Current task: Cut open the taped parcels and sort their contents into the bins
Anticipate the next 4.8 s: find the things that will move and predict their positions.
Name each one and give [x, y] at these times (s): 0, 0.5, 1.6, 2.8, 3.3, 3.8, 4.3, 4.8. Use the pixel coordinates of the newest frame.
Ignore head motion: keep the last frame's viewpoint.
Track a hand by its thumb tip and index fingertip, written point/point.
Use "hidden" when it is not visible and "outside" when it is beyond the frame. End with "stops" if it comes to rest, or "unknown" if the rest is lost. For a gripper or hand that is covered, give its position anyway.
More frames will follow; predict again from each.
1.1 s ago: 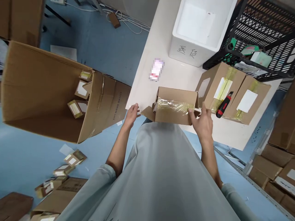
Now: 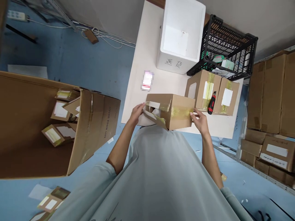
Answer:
cardboard parcel with white packing paper: [170, 111] [159, 110] [166, 108] [166, 103] [166, 104] [162, 102] [162, 102] [163, 106]
green and pink product box: hidden hidden [170, 107] [170, 107] [170, 107] [172, 107] [173, 105] [180, 94]
left hand: [146, 102]/[145, 105] [139, 106]/[137, 102] [153, 125]/[150, 120] [166, 115]/[166, 117] [150, 113]/[150, 109] [167, 111]/[168, 106] [169, 112]/[169, 104] [180, 96]/[176, 90]
right hand: [190, 112]/[190, 108] [177, 113]/[175, 111] [183, 100]/[181, 92] [174, 114]/[172, 115] [186, 119]/[186, 111] [183, 116]/[180, 116] [182, 115]/[179, 115] [174, 112]/[184, 100]

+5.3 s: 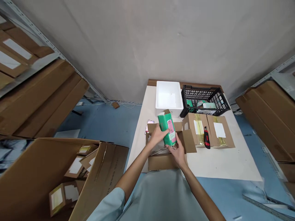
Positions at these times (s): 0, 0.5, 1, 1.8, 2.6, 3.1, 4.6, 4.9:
cardboard parcel with white packing paper: [165, 149] [165, 149] [165, 149] [165, 149] [165, 149] [165, 149] [165, 149] [165, 143]
green and pink product box: [167, 128] [170, 133] [171, 139] [187, 140] [184, 135] [184, 128] [202, 99] [202, 99]
left hand: [172, 129]/[165, 125] [162, 126]/[169, 127] [172, 140]/[170, 130] [203, 148]/[189, 134] [208, 136]/[198, 130] [209, 132]/[195, 125] [183, 118]/[177, 113] [160, 139]/[151, 135]
right hand: [167, 145]/[173, 132] [171, 145]/[171, 143] [171, 152]/[174, 144] [191, 155]/[198, 143] [214, 147]/[201, 144] [202, 145]/[203, 136] [202, 116]/[200, 114] [199, 138]/[195, 135]

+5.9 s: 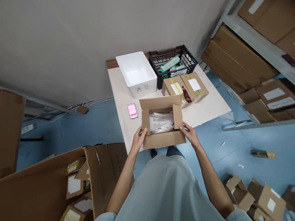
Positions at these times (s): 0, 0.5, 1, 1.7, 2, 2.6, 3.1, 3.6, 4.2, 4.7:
cardboard parcel with white packing paper: [162, 122] [189, 128] [239, 149] [212, 138] stops
red and black utility knife: [186, 95] [186, 95] [186, 95] [186, 95] [186, 95] [188, 92] [191, 89] [195, 87] stops
long taped cardboard parcel: [176, 90] [176, 90] [176, 90] [176, 90] [176, 90] [175, 91] [174, 92] [174, 92] [169, 110] [169, 118]
left hand: [146, 127]/[144, 125] [182, 129]/[179, 125] [236, 139]/[232, 134] [209, 124]/[206, 123] [184, 114]/[181, 113] [176, 103]/[171, 103] [174, 104]/[170, 106] [174, 103]/[169, 106] [153, 114]/[149, 117] [162, 132]/[157, 128]
right hand: [180, 126]/[180, 121] [214, 142]/[211, 136] [265, 169]/[260, 169] [226, 131]/[220, 131] [204, 115]/[200, 114] [189, 99]/[191, 98] [185, 84]/[185, 81] [176, 78]/[173, 77] [185, 104]/[182, 104] [186, 118]/[184, 114]

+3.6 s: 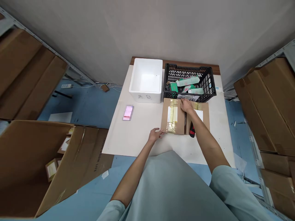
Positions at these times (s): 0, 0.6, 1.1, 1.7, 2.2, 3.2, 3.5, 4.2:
long taped cardboard parcel: [174, 116] [156, 133] [154, 139] [151, 136] [152, 134] [153, 136] [154, 134] [154, 131]
left hand: [164, 129]/[160, 129] [137, 130]/[134, 130] [137, 152]/[136, 144] [132, 139]/[133, 136] [131, 136]/[135, 136] [135, 136]/[135, 134] [132, 138]/[133, 134] [135, 144]/[137, 139]
right hand: [182, 103]/[180, 100] [175, 136]/[175, 133] [170, 150]/[172, 143] [169, 141]/[168, 140] [170, 139]/[169, 137] [171, 136]/[172, 134] [175, 139]/[175, 136] [169, 142]/[170, 140]

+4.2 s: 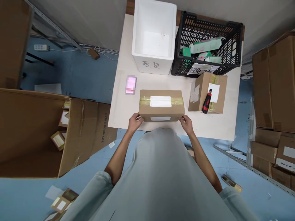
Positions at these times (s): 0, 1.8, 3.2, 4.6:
long taped cardboard parcel: [161, 106] [167, 111] [162, 111] [157, 111]
left hand: [143, 118]/[144, 113] [151, 120]/[148, 117] [146, 116]/[143, 116] [169, 107]/[168, 101]
right hand: [179, 117]/[178, 116] [186, 120]/[183, 122] [177, 121]/[177, 118] [202, 105]/[206, 103]

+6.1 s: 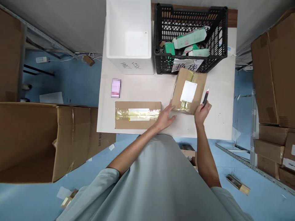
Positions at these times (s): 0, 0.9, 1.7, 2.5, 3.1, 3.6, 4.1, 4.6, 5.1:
red and black utility knife: [206, 98] [158, 116] [114, 117] [111, 117] [145, 116] [159, 116] [162, 117] [158, 119] [151, 116]
long taped cardboard parcel: [138, 115] [135, 116] [131, 114] [132, 115] [134, 114] [136, 115] [134, 115] [133, 116] [124, 112]
left hand: [175, 116]/[176, 106] [111, 120]/[113, 114] [110, 118]/[113, 111] [110, 118]/[113, 111] [109, 117]/[113, 111] [111, 116]/[112, 110] [115, 115]/[113, 108] [121, 115]/[115, 105] [103, 113]/[102, 105]
right hand: [203, 104]/[204, 99] [154, 119]/[161, 117] [116, 118]/[122, 115] [117, 118]/[119, 115] [151, 119]/[151, 116] [165, 118]/[165, 117] [164, 118]/[162, 116] [158, 119]/[155, 117] [150, 115]/[149, 116]

